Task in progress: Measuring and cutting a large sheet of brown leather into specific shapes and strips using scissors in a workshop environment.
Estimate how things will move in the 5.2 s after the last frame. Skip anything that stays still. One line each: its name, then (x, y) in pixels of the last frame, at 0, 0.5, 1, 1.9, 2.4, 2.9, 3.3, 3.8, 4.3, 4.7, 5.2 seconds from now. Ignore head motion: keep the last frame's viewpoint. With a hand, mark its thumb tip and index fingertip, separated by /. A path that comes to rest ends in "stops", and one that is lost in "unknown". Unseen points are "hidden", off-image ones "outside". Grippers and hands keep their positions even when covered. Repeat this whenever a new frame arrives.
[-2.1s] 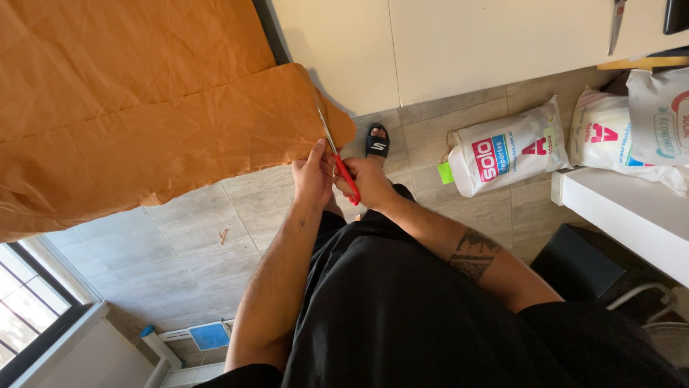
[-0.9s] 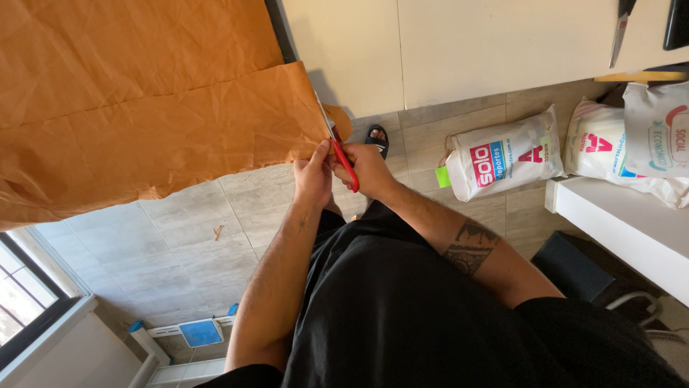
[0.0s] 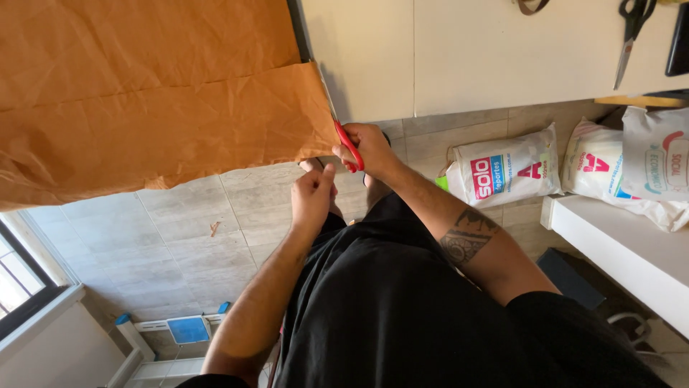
red-handled scissors: (339, 128) (342, 132) (341, 134) (335, 128) (387, 93) (407, 83) (377, 162) (377, 181) (375, 186) (369, 189) (362, 192)
long brown leather strip: (159, 135) (156, 139) (156, 139) (157, 140) (161, 141) (161, 141) (162, 140) (164, 133) (177, 134) (177, 134) (171, 131)
left hand: (332, 165)/(333, 192) (302, 80)/(304, 63) (305, 72)/(299, 50) (307, 77)/(299, 52) (283, 109)/(273, 92) (305, 238)/(300, 228) (335, 145)/(335, 151) (333, 148)/(331, 146) (336, 144)/(334, 158) (333, 145)/(330, 162) (327, 147)/(320, 166)
right hand: (334, 150)/(337, 148) (334, 151)/(349, 158) (333, 155)/(347, 162) (329, 149)/(339, 157) (364, 113)/(371, 98) (393, 108)/(407, 85) (366, 183)/(371, 163) (366, 199)/(369, 183) (368, 206)/(371, 193) (360, 208)/(362, 193) (353, 211)/(355, 207)

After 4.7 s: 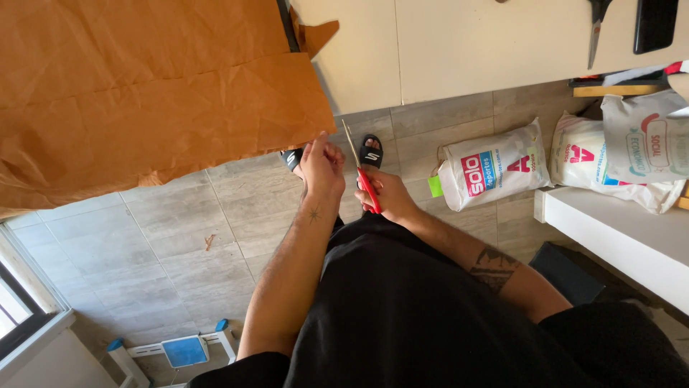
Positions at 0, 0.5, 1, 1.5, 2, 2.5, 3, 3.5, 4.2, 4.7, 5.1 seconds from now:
red-handled scissors: (361, 172) (353, 176) (340, 165) (341, 165) (340, 168) (334, 151) (337, 152) (333, 136) (385, 112) (342, 69) (335, 54)
long brown leather strip: (167, 127) (161, 125) (162, 124) (165, 125) (167, 126) (164, 130) (164, 127) (164, 129) (151, 136) (166, 141) (165, 147)
left hand: (323, 131)/(321, 147) (317, 134)/(311, 153) (324, 135)/(316, 152) (325, 136)/(320, 149) (324, 137)/(319, 151) (325, 138)/(316, 156) (326, 139)/(313, 159) (326, 142)/(313, 160) (325, 142)/(314, 159) (233, 191)/(231, 188) (11, 175)/outside
right hand: (352, 191)/(354, 178) (346, 195)/(348, 192) (332, 184)/(331, 181) (334, 187)/(336, 184) (333, 189)/(334, 184) (331, 172)/(331, 166) (331, 175)/(330, 169) (324, 155)/(327, 153) (366, 131)/(385, 111) (324, 93)/(336, 70) (317, 82)/(329, 61)

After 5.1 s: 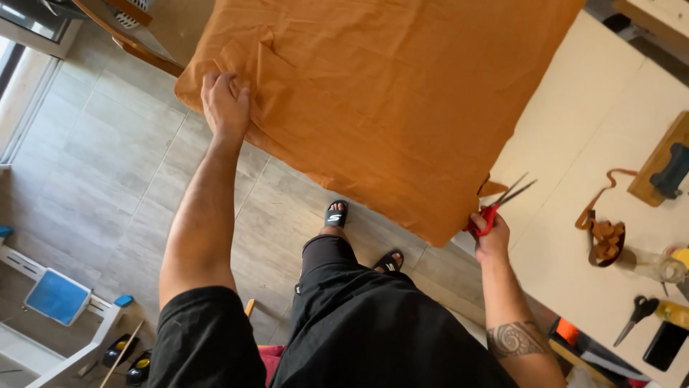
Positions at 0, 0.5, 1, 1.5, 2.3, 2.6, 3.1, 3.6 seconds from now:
red-handled scissors: (494, 207) (511, 211) (504, 254) (462, 267) (448, 257) (450, 253) (458, 252) (465, 243)
long brown leather strip: (344, 162) (332, 163) (275, 199) (268, 212) (297, 168) (295, 170) (291, 176) (305, 166)
left hand: (245, 91)/(234, 76) (230, 41)/(227, 45) (98, 160)/(106, 173) (116, 161)/(124, 167) (184, 107)/(182, 104) (165, 122)/(165, 115) (163, 116)/(160, 107) (185, 97)/(185, 93)
right hand: (469, 211)/(481, 205) (487, 218)/(498, 219) (471, 261)/(486, 254) (437, 273)/(447, 275) (433, 250)/(453, 248) (429, 252)/(444, 250) (436, 252)/(453, 252) (445, 238)/(461, 240)

